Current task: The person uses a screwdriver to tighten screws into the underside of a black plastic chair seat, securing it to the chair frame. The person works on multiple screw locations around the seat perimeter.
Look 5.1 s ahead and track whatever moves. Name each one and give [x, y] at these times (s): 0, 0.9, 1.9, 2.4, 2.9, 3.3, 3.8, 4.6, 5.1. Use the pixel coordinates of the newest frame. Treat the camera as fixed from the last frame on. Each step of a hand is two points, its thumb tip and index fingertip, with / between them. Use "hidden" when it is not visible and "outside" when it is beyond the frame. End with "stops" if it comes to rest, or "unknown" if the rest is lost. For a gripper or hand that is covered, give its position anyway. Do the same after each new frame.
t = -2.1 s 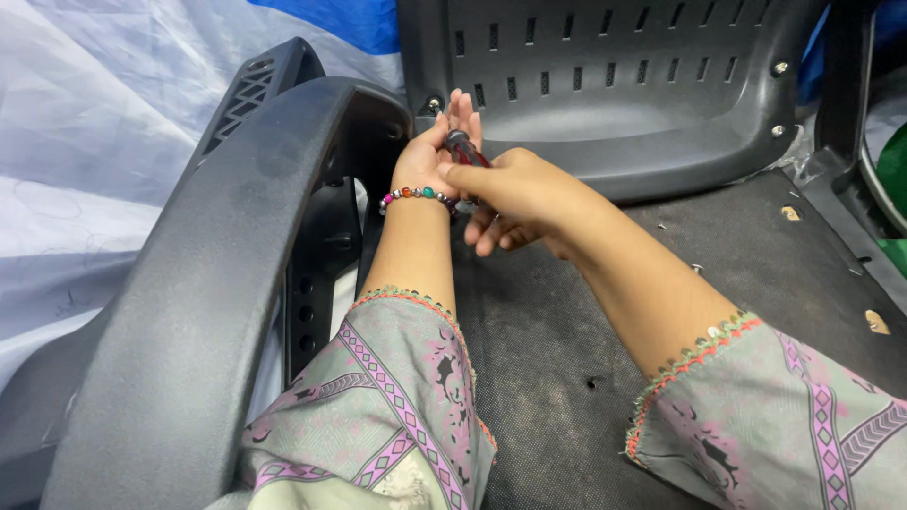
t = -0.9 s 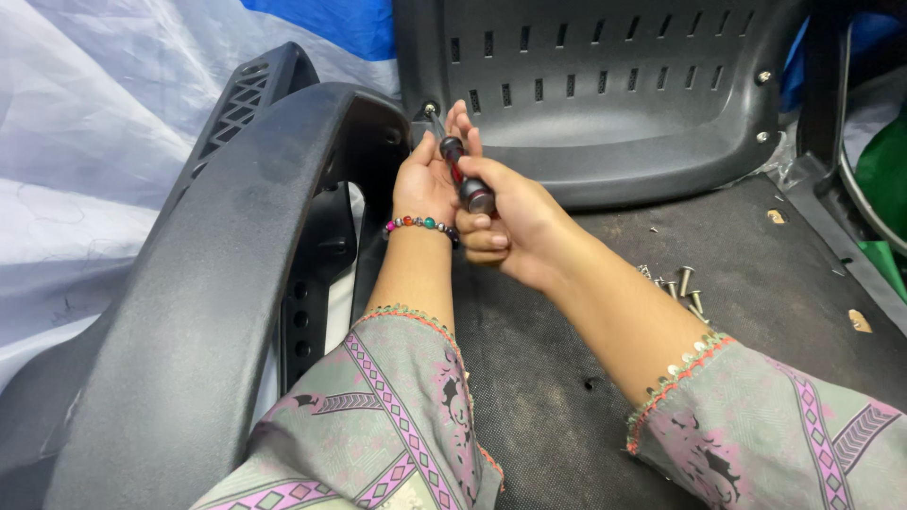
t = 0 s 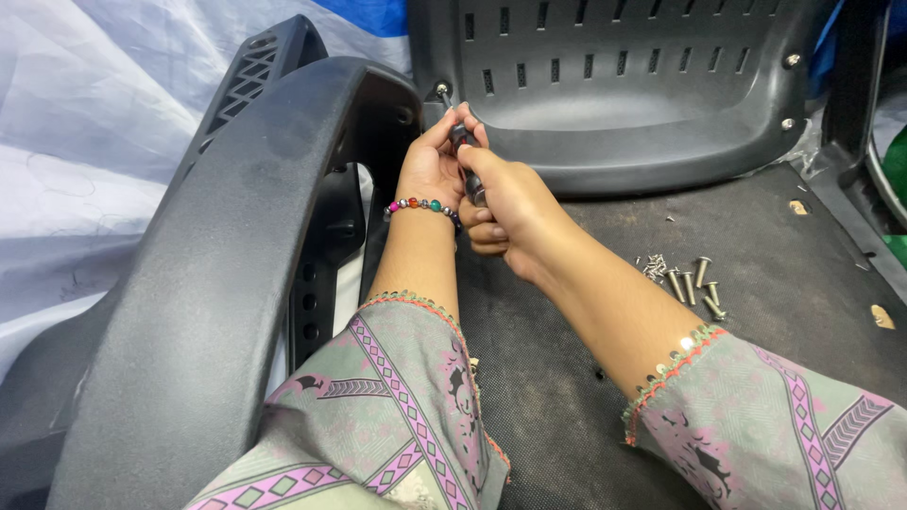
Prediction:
red and black screwdriver: [465, 146] [665, 196] outside outside outside outside outside stops
long silver bolt: hidden hidden hidden hidden [818, 239] [889, 210] [902, 209] outside outside
left hand: [452, 108]/[465, 108] [485, 123]/[424, 71] [723, 229]/[715, 216] [758, 246]/[764, 258] [829, 215]/[816, 219] [900, 213]/[884, 207] outside outside outside
right hand: [469, 145]/[477, 188] [691, 199]/[662, 243] outside outside outside outside outside outside outside

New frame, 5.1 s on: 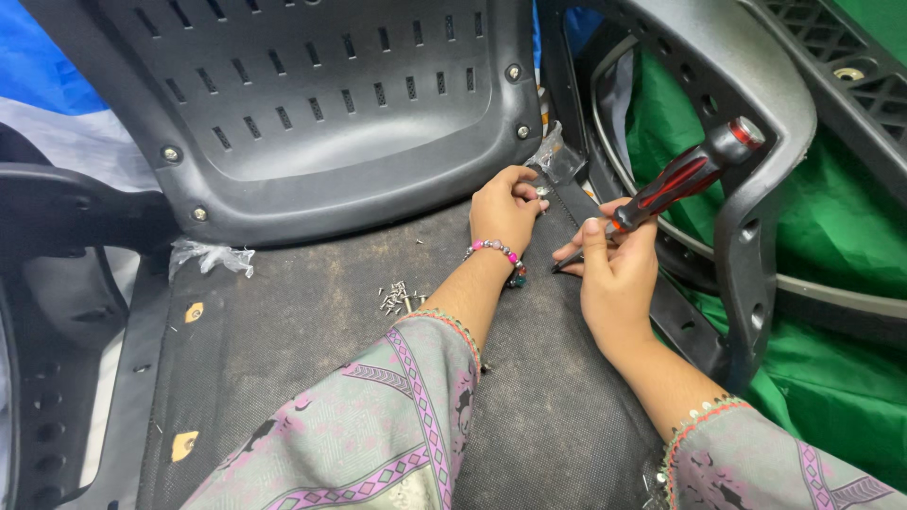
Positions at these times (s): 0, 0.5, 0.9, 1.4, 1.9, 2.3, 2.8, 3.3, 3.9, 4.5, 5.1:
red and black screwdriver: [651, 200] [640, 108] [628, 95] [574, 99] [580, 93] [570, 96] [621, 201] [612, 220] [611, 217] [616, 216] [624, 153]
right hand: [591, 220]/[605, 209] [584, 128]/[603, 112] [574, 140]/[595, 99] [545, 152]/[547, 147] [541, 153]/[555, 140] [542, 153]/[542, 152] [576, 176]/[577, 173] [564, 179]/[558, 178] [569, 180]/[574, 174] [569, 183]/[577, 178] [566, 171]/[569, 177]

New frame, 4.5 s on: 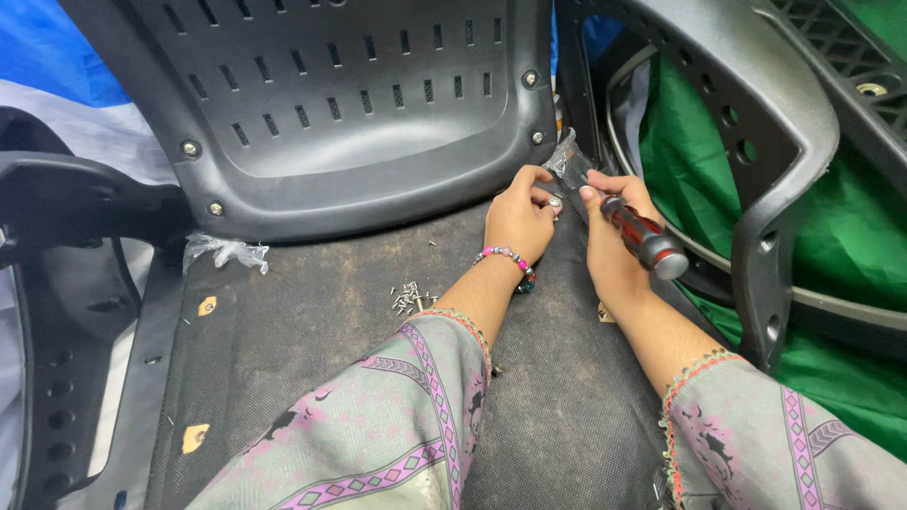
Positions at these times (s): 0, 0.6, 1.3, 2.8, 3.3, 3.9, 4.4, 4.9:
red and black screwdriver: [631, 225] [642, 162] [605, 115] [609, 223] stops
left hand: [553, 208]/[549, 184] [559, 206]/[561, 196] [567, 207]/[562, 194] [559, 210]/[557, 188] [562, 209]/[550, 186] [562, 208]/[549, 183] [575, 206]/[552, 177] [572, 209]/[563, 199]
right hand: [585, 190]/[593, 186] [583, 178]/[586, 184] [566, 157]/[579, 153] [582, 185]/[587, 186] stops

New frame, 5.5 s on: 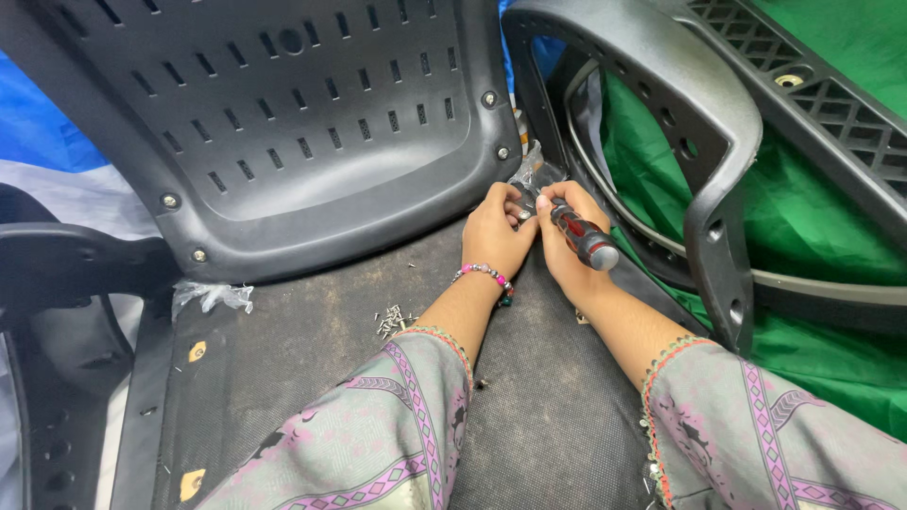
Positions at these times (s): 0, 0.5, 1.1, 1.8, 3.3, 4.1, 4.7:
red and black screwdriver: [575, 227] [575, 227] [571, 227] [560, 237] [570, 220] stops
right hand: [541, 201]/[545, 200] [540, 199]/[546, 198] [537, 201]/[545, 200] [534, 208]/[546, 201] [544, 194]/[555, 182] [530, 202]/[542, 198] [539, 196]/[551, 186]

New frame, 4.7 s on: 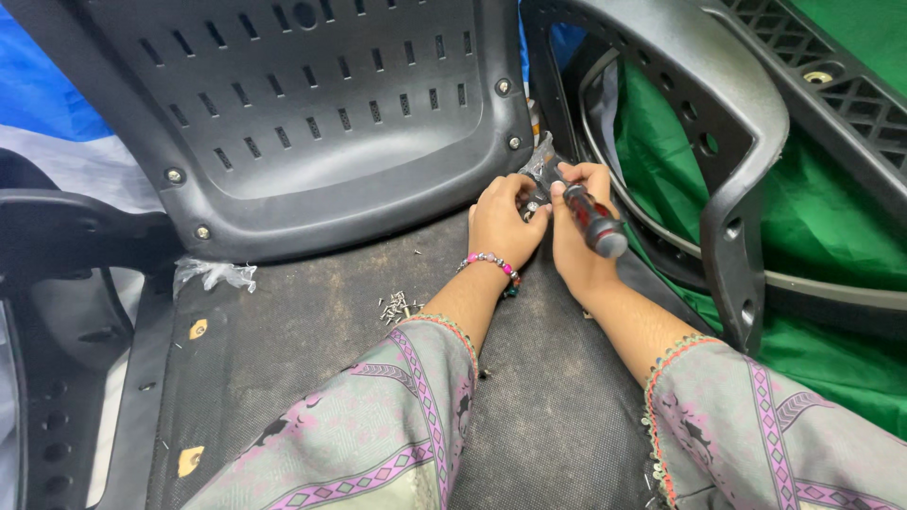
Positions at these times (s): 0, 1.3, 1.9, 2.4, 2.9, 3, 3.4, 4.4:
red and black screwdriver: [587, 213] [579, 176] [561, 111] [554, 107] [541, 119] [531, 123] [547, 113] [545, 116]
right hand: [556, 186]/[568, 177] [538, 187]/[554, 174] [535, 168]/[543, 157] [526, 173]/[539, 160] [523, 181]/[533, 175] [517, 184]/[535, 181] [517, 165]/[524, 136] [525, 126]/[524, 115]

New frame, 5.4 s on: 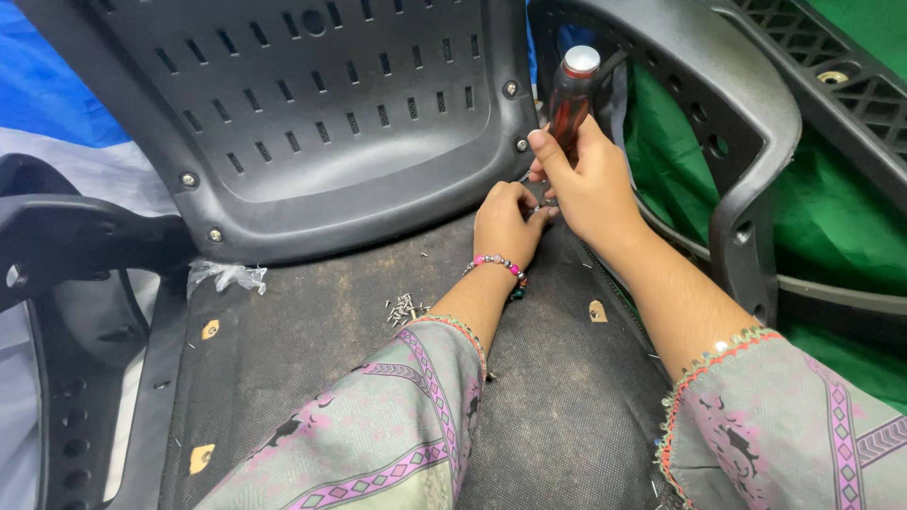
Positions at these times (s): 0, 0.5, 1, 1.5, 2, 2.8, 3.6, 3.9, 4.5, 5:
red and black screwdriver: [565, 122] [564, 112] [557, 112] [602, 189] [585, 218] [565, 225] stops
left hand: [551, 212]/[530, 209] [557, 219]/[539, 203] [541, 211]/[539, 205] [547, 214]/[538, 210] [546, 211]/[550, 203] [523, 195]/[520, 199] [535, 191]/[529, 199] [534, 191]/[528, 204] [536, 194]/[536, 201] [535, 197]/[535, 201]
right hand: [535, 135]/[543, 131] [535, 124]/[549, 126] [529, 131]/[542, 121] [567, 181]/[576, 177] [556, 211]/[575, 176] [541, 212]/[549, 199] stops

